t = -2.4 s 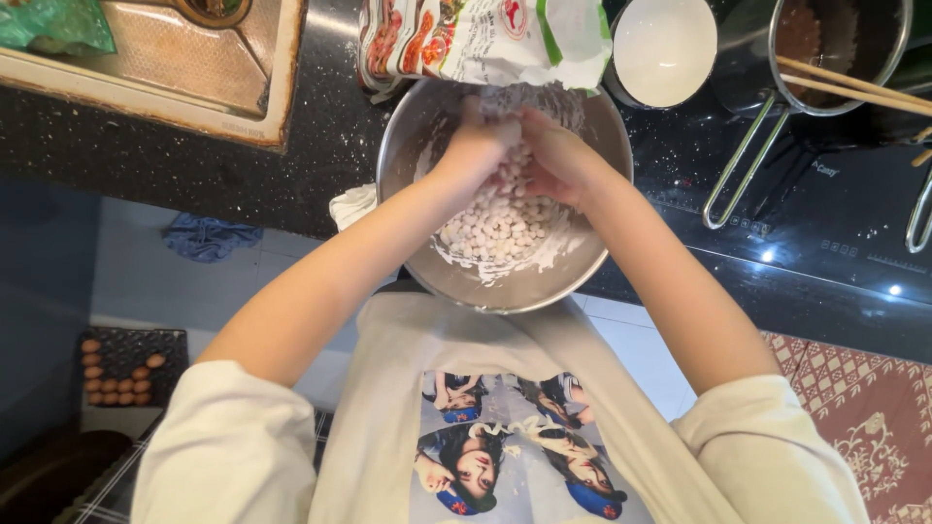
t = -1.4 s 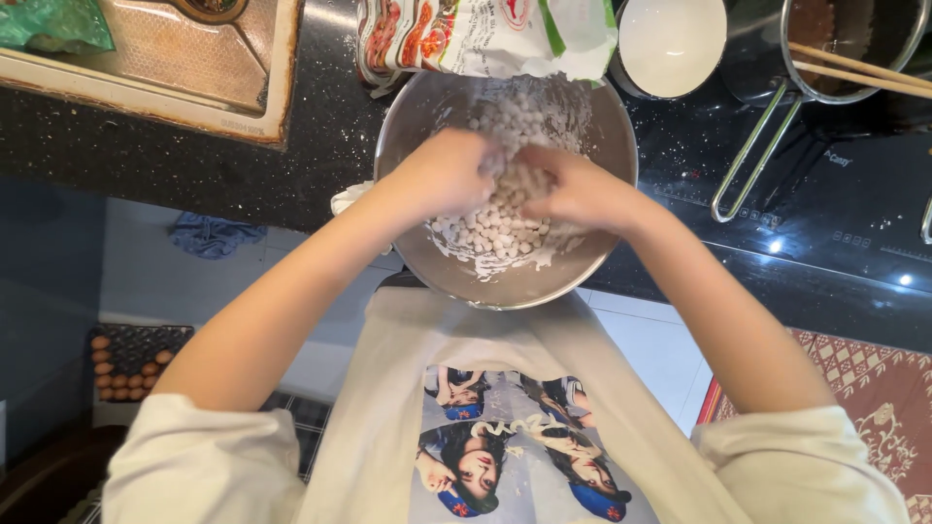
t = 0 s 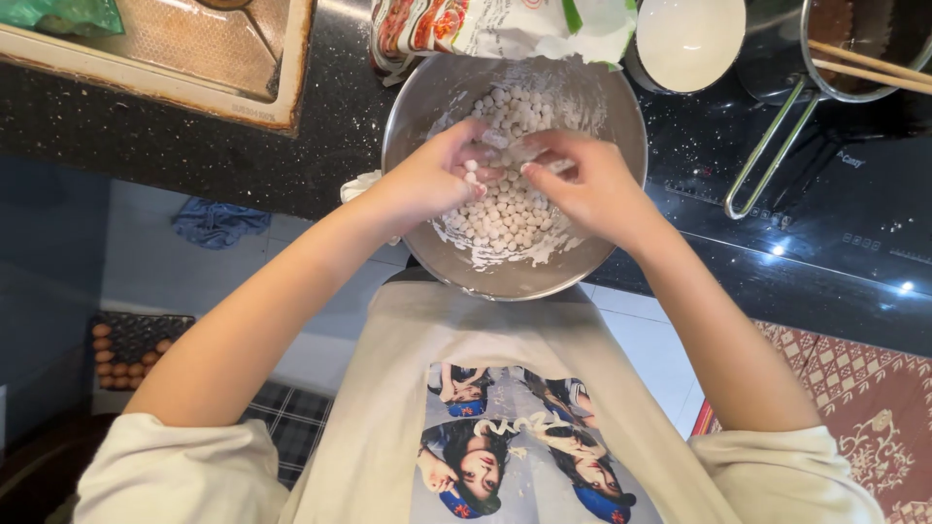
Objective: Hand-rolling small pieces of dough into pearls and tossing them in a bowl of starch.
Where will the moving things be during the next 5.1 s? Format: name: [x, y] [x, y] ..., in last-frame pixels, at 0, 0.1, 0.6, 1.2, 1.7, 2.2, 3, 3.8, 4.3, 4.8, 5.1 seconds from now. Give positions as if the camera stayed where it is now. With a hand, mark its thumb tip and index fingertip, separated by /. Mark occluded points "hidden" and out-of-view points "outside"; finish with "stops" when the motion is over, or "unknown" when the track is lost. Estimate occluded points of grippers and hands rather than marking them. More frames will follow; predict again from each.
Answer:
starch-coated white dough pearls: [508, 189] [508, 190] [505, 191] [515, 187] [540, 179] [521, 171] [539, 158] [512, 172] [520, 180] [519, 179] [512, 156]
left hand: [482, 180]/[491, 127] [487, 175]/[495, 132] [489, 165]/[499, 160] [509, 151]/[501, 132] [513, 180]/[506, 149] [502, 164]/[499, 142] [521, 210]/[524, 107] [474, 169]/[476, 159] [507, 159]/[479, 112] [510, 186]/[510, 149] [526, 203]/[532, 181]
right hand: [526, 175]/[524, 145] [521, 185]/[520, 150] [524, 183]/[524, 160] [515, 191]/[518, 158] [574, 172]/[569, 152] [559, 153]/[558, 143] [548, 193]/[566, 109] [562, 161]/[554, 145] [542, 146]/[535, 124] [543, 196]/[540, 174] [544, 196]/[529, 200]

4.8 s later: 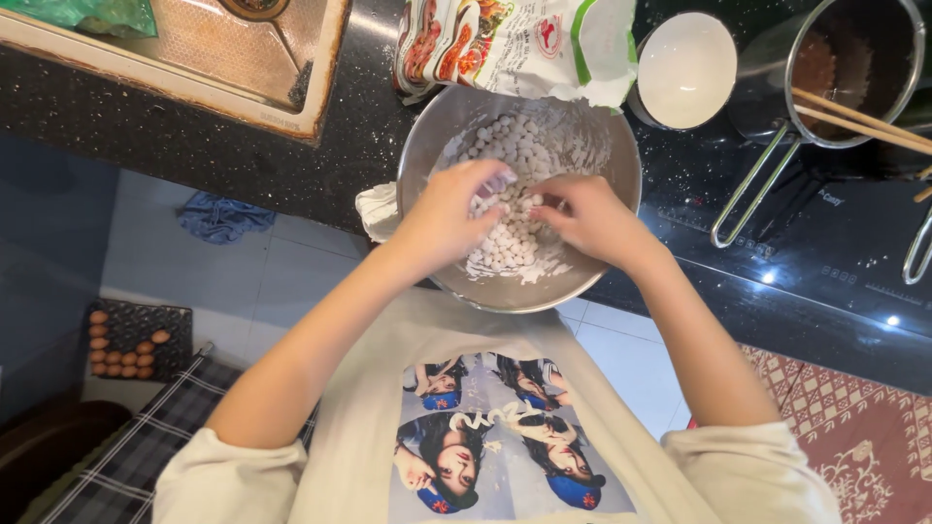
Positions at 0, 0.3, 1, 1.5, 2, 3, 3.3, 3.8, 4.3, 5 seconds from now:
starch-coated white dough pearls: [513, 201] [507, 179] [501, 197] [502, 214] [503, 201] [515, 207] [517, 204] [507, 204] [502, 205] [498, 206]
left hand: [504, 206]/[505, 173] [517, 223]/[524, 203] [479, 191]/[479, 185] [498, 200]/[508, 182] [475, 180]/[482, 170] [507, 192]/[506, 125] [514, 188]/[502, 168] [494, 163]/[486, 155] [466, 204]/[493, 152] [485, 169]/[461, 154]
right hand: [535, 217]/[533, 197] [534, 217]/[521, 221] [541, 200]/[532, 187] [532, 207]/[527, 188] [542, 195]/[530, 178] [512, 121]/[489, 139] [562, 173]/[552, 160] [538, 157]/[518, 167] [557, 200]/[538, 175] [525, 147]/[521, 151]

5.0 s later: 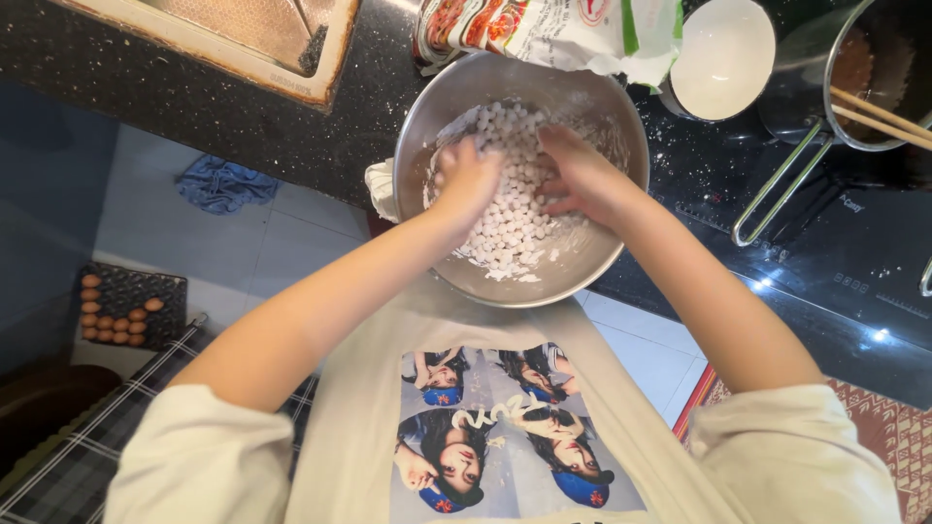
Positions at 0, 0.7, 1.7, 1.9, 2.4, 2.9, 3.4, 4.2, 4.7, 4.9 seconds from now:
starch-coated white dough pearls: [510, 192] [508, 180] [511, 170] [509, 169] [523, 151] [540, 160] [544, 138] [527, 132] [523, 152] [524, 152]
left hand: [499, 152]/[473, 135] [484, 192]/[461, 169] [484, 175]/[490, 150] [479, 178]/[486, 158] [538, 224]/[560, 188] [537, 195]/[536, 176] [562, 156]/[564, 159] [537, 188]/[539, 161] [498, 148]/[502, 138] [504, 172]/[495, 138]
right hand: [544, 131]/[538, 136] [568, 173]/[552, 188] [535, 232]/[540, 216] [523, 231]/[531, 217] [559, 207]/[547, 203] [586, 187]/[583, 177] [591, 161]/[588, 135] [563, 179]/[556, 161] [585, 153]/[585, 147] [552, 171]/[572, 147]

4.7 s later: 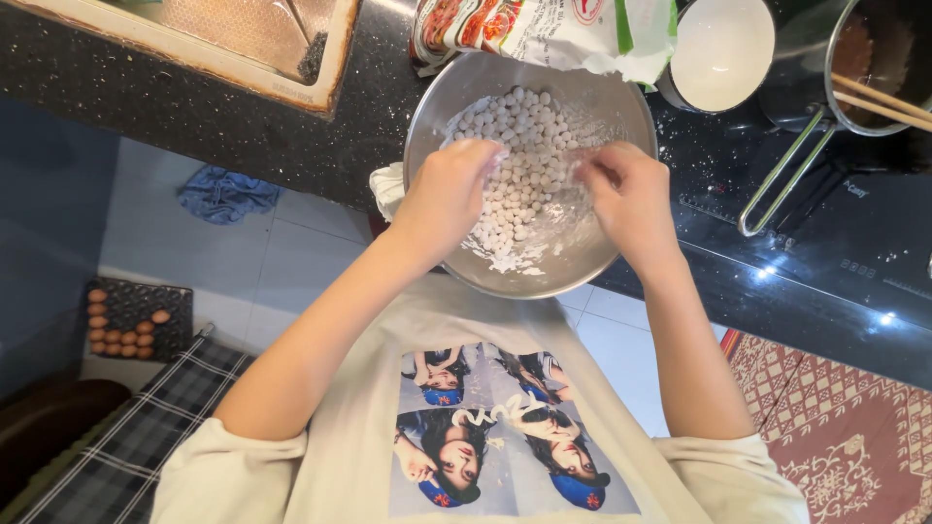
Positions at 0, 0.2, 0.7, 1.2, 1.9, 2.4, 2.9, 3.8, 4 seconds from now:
left hand: [491, 170]/[495, 159] [498, 191]/[488, 157] [501, 128]/[482, 109] [481, 184]/[451, 143] [496, 154]/[488, 138] [484, 171]/[482, 146] [495, 171]/[505, 143] [523, 171]/[519, 161] [540, 192]/[532, 160]
right hand: [579, 170]/[579, 163] [547, 188]/[565, 163] [511, 109]/[497, 115] [563, 134]/[560, 132] [537, 136]/[510, 141] [578, 132]/[537, 134] [576, 166]/[549, 157] [572, 166]/[548, 177] [573, 161]/[547, 175]

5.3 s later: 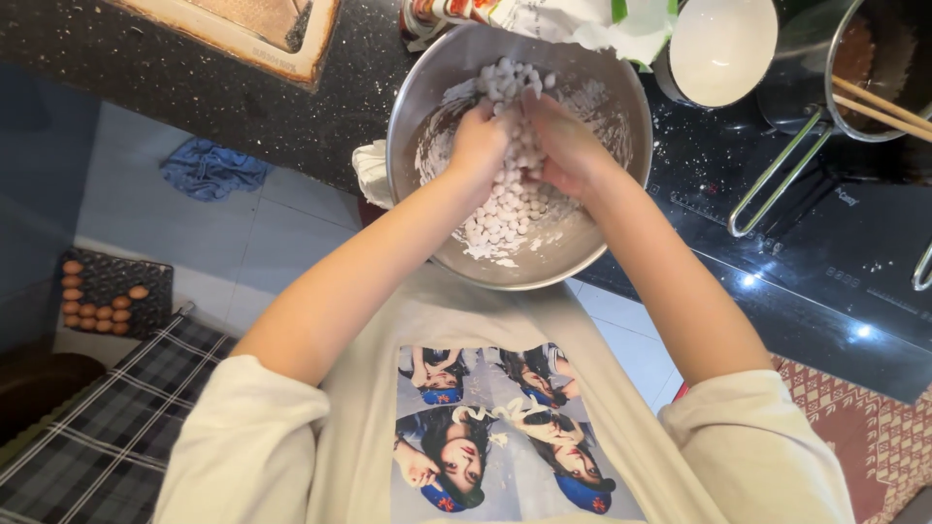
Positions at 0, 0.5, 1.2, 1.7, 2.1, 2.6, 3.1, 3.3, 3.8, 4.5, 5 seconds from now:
starch-coated white dough pearls: [508, 166] [507, 155] [506, 154] [504, 152] [504, 155] [500, 154] [499, 159] [508, 147] [512, 147] [517, 161] [490, 162]
left hand: [514, 111]/[511, 102] [485, 131]/[488, 134] [505, 116]/[505, 99] [472, 174]/[445, 157] [492, 137]/[484, 116] [481, 173]/[435, 112] [478, 183]/[451, 133] [505, 206]/[503, 141] [522, 204]/[531, 191] [494, 193]/[507, 137] [466, 153]/[452, 136]
right hand: [530, 93]/[510, 93] [566, 130]/[574, 124] [536, 139]/[522, 115] [560, 93]/[552, 102] [510, 121]/[496, 136] [564, 149]/[569, 136] [534, 230]/[527, 214] [531, 228]/[532, 207] [561, 202]/[544, 220] [556, 170]/[557, 135] [504, 121]/[493, 128]

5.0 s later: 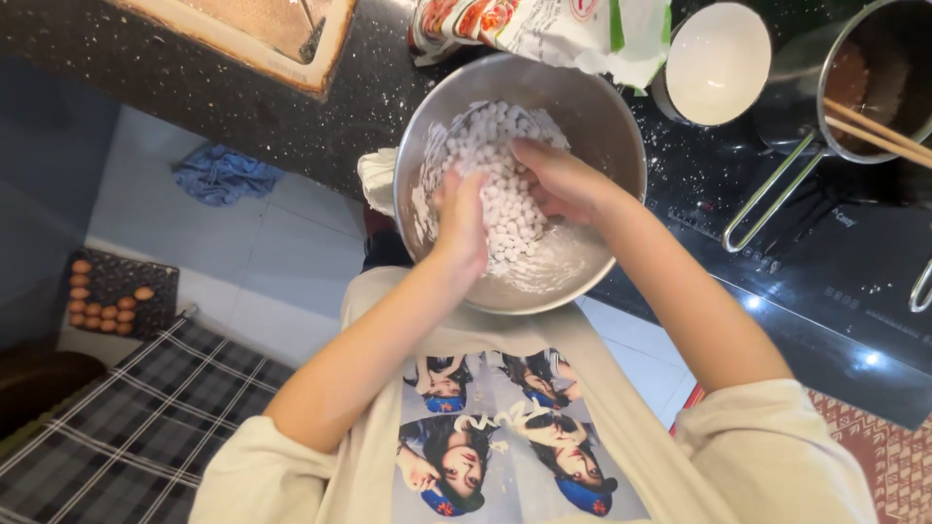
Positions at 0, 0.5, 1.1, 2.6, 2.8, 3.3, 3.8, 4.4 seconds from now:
starch-coated white dough pearls: [502, 180] [501, 173] [510, 175] [509, 177] [511, 178] [517, 166] [519, 173] [503, 166]
left hand: [480, 172]/[465, 155] [470, 197]/[462, 176] [481, 173]/[488, 141] [473, 173]/[497, 151] [480, 168]/[502, 151] [536, 198]/[528, 177] [514, 162]/[503, 159] [490, 188]/[459, 149]
right hand: [517, 142]/[506, 148] [571, 145]/[565, 153] [551, 166]/[529, 167] [577, 146]/[520, 163] [577, 148]/[518, 162] [555, 187]/[538, 168] [554, 192]/[551, 174] [550, 155]/[553, 129]

